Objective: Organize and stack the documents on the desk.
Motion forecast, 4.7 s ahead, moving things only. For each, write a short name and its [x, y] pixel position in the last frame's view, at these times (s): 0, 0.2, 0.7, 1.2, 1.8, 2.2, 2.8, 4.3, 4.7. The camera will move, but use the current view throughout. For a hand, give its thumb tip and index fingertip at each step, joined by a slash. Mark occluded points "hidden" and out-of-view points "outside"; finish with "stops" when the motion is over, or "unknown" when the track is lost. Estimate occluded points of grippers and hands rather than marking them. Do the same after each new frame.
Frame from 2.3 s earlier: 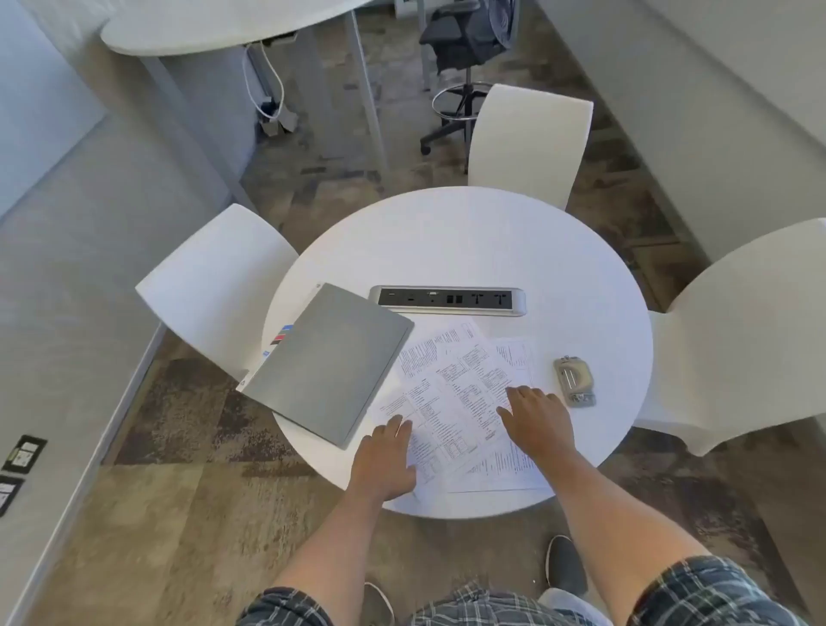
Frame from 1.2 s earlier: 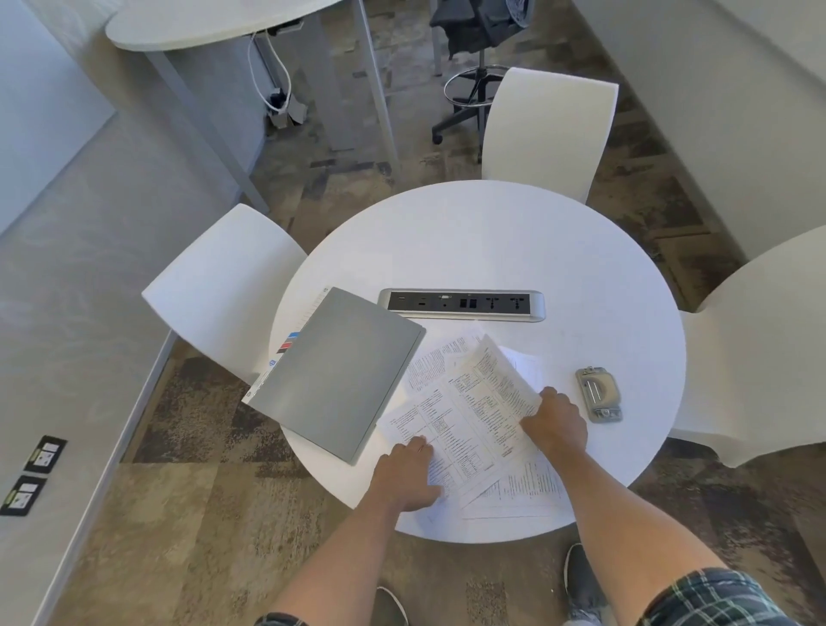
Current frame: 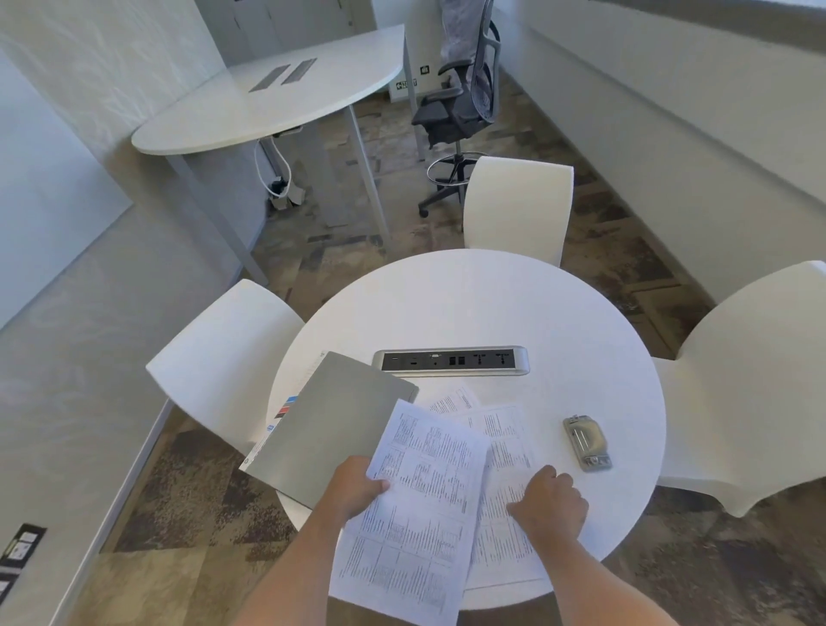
printed paper sheet with tables: [416, 506] [411, 507] [416, 492] [422, 475] [407, 461] [385, 447] [430, 432] [390, 463] [385, 459]
printed paper sheet: [503, 493] [502, 493] [507, 486] [517, 484] [490, 464] [462, 464] hidden hidden hidden
half-printed paper sheet: [447, 401] [447, 401] [447, 401] [447, 401] [447, 401] [447, 401] [447, 401] [447, 401] [471, 459]
left hand: [386, 484]/[392, 478] [382, 487]/[388, 482] [379, 480]/[381, 472] [387, 464]/[391, 458] [384, 454]/[393, 444] [379, 423]/[389, 418] [378, 411]/[392, 408] [367, 442]/[352, 414] [364, 440]/[350, 412]
right hand: [512, 504]/[545, 487] [521, 506]/[540, 495] [535, 477]/[537, 481] [545, 446]/[538, 449] [495, 434]/[494, 444] [487, 421]/[487, 436] [465, 420]/[466, 437] [520, 487]/[540, 460] [527, 484]/[536, 461]

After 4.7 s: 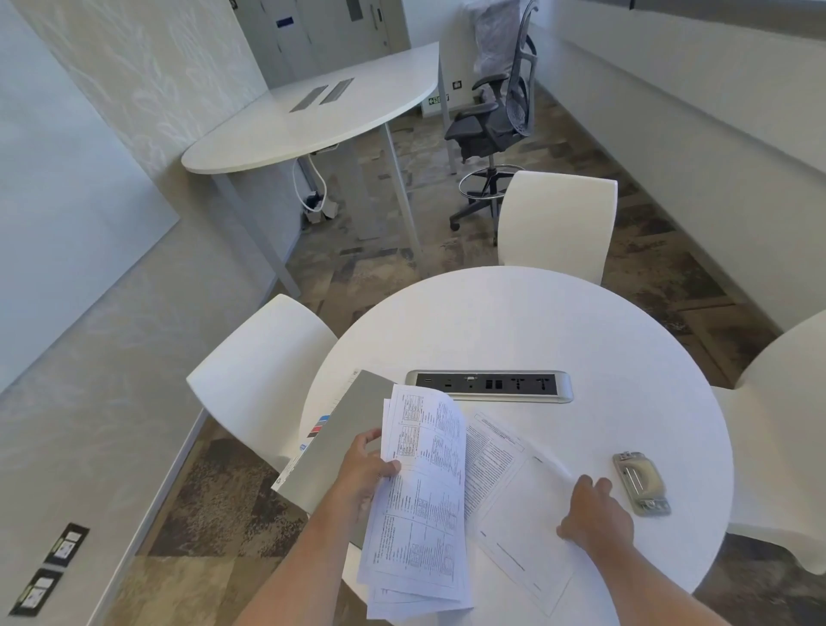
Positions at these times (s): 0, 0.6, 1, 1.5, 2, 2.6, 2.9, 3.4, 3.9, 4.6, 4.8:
printed paper sheet with tables: [421, 490] [430, 471] [459, 431] [428, 447] [440, 434] [451, 413] [458, 416] [471, 467] [495, 454] [500, 480] [503, 461]
half-printed paper sheet: [516, 501] [512, 519] [547, 473] [512, 422] [525, 414] hidden hidden hidden hidden hidden hidden
left hand: [399, 470]/[385, 438] [420, 455]/[423, 436] [411, 420]/[412, 404] [415, 433]/[419, 417] [416, 395]/[428, 372] [396, 415]/[394, 396] [392, 425]/[393, 413] [406, 417]/[400, 396] [431, 442]/[432, 442] [436, 495]/[441, 487] [438, 467]/[439, 464]
right hand: [574, 527]/[583, 501] [567, 495]/[571, 502] [568, 454]/[557, 446] [577, 443]/[577, 446] [572, 456]/[569, 455] [538, 483]/[533, 470] [530, 488]/[516, 464] [558, 456]/[526, 449] [523, 473]/[523, 450] [533, 502]/[535, 482] [532, 475]/[539, 453]

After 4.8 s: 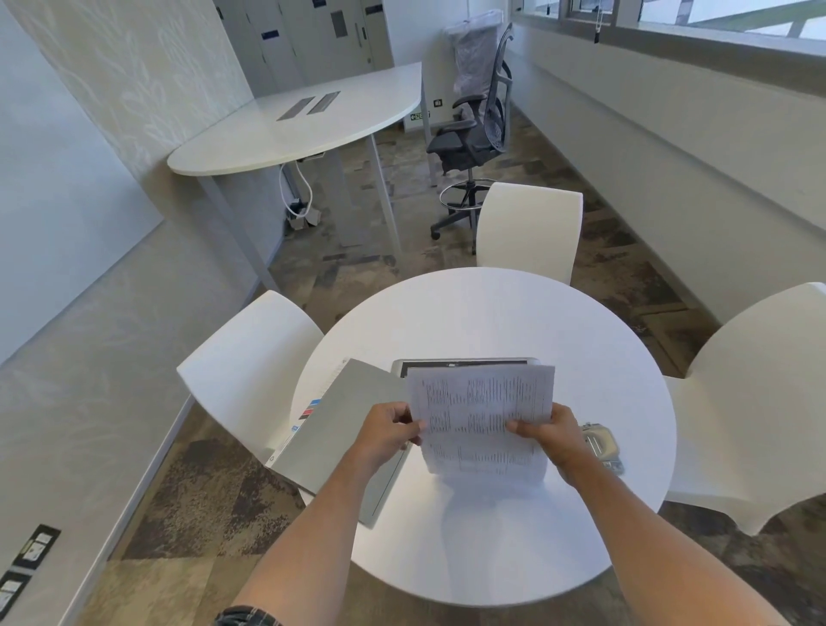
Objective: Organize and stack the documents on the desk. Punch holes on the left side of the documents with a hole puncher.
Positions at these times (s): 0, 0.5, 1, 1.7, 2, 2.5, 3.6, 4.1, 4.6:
printed paper sheet with tables: [481, 421] [474, 439] [473, 430] [473, 423] [465, 422] [469, 432] [451, 442] stops
left hand: [425, 428]/[426, 426] [424, 447]/[431, 438] [418, 436]/[426, 438] [428, 426]/[425, 403] [419, 425]/[417, 402] [419, 432]/[420, 411] [414, 440]/[418, 431] stops
right hand: [506, 431]/[512, 413] [505, 435]/[504, 425] [509, 428]/[505, 426] [503, 409]/[498, 399] [506, 420]/[499, 416] [510, 436]/[507, 433] [531, 448]/[537, 457] [595, 437]/[608, 437] [598, 453]/[604, 449]

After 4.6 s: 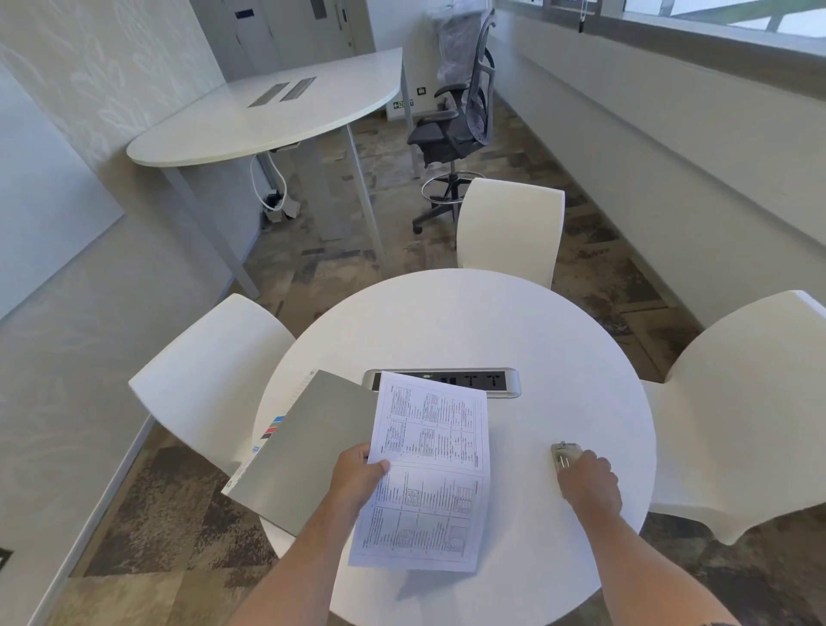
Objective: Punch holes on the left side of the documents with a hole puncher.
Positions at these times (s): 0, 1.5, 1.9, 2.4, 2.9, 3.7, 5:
printed paper sheet with tables: [425, 467] [413, 464] [414, 462] [414, 473] [415, 471] [421, 519] [427, 528]
metal hole puncher: [569, 461] [508, 459] [497, 459] [495, 468] [500, 463] [500, 503] [495, 519]
left hand: [386, 465]/[390, 457] [369, 469]/[373, 460] [371, 472]/[375, 459] [370, 481]/[374, 470] [369, 476]/[372, 465] [376, 522]/[380, 512] [383, 525]/[387, 516]
right hand: [576, 475]/[582, 469] [513, 449]/[504, 450] [498, 445]/[487, 444] [501, 455]/[496, 457] [506, 446]/[496, 448] [495, 491]/[497, 497] [495, 513]/[517, 523]

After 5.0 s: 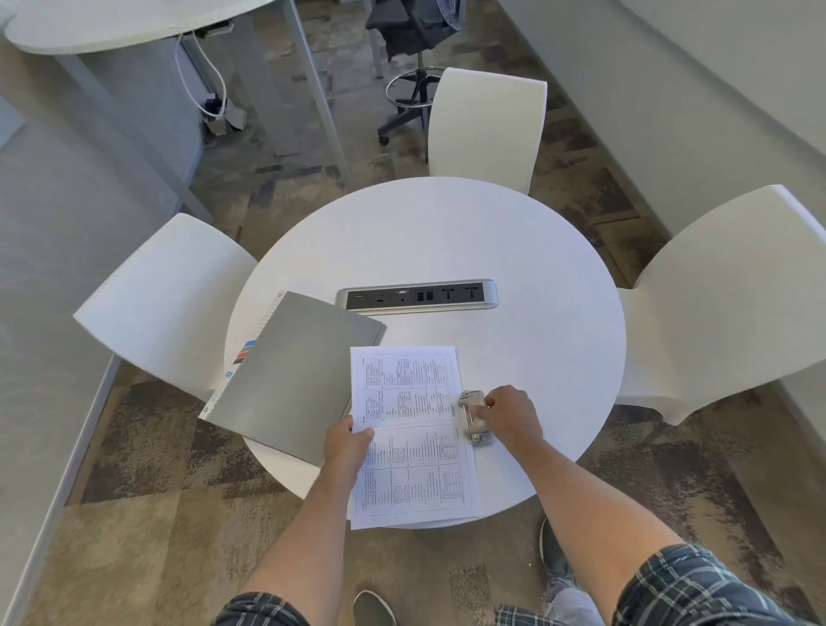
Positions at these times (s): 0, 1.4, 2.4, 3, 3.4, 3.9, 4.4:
metal hole puncher: [476, 418] [475, 417] [473, 415] [473, 416] [472, 414] [499, 409] [506, 405]
right hand: [475, 414]/[497, 421] [480, 409]/[493, 423] [475, 405]/[503, 420] [475, 411]/[511, 429] [469, 406]/[499, 422] [505, 399]/[525, 416] [512, 392]/[527, 387]

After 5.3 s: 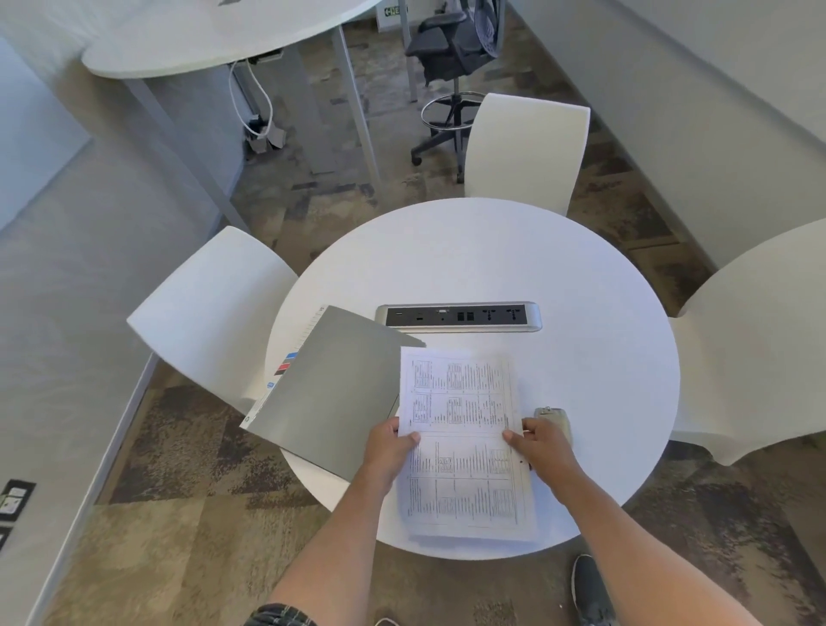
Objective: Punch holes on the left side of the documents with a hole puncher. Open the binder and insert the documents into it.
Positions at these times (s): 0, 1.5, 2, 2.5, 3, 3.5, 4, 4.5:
printed paper sheet with tables: [462, 439] [461, 423] [458, 403] [462, 424] [455, 438] [467, 430] stops
gray ring binder: [333, 388] [338, 376] [347, 380] [355, 394] [369, 415] [377, 413] stops
left hand: [417, 438]/[419, 429] [328, 439]/[319, 425] [309, 426]/[315, 422] [286, 429]/[293, 437] [253, 462]/[259, 459] [261, 476]/[237, 487] [340, 437]/[342, 423] [381, 432]/[394, 425]
right hand: [504, 435]/[508, 442] [504, 422]/[504, 423] [505, 406]/[504, 403] [506, 409]/[504, 416] [497, 421]/[496, 424] [513, 421]/[521, 414] [508, 437]/[526, 411] [396, 436]/[391, 416]

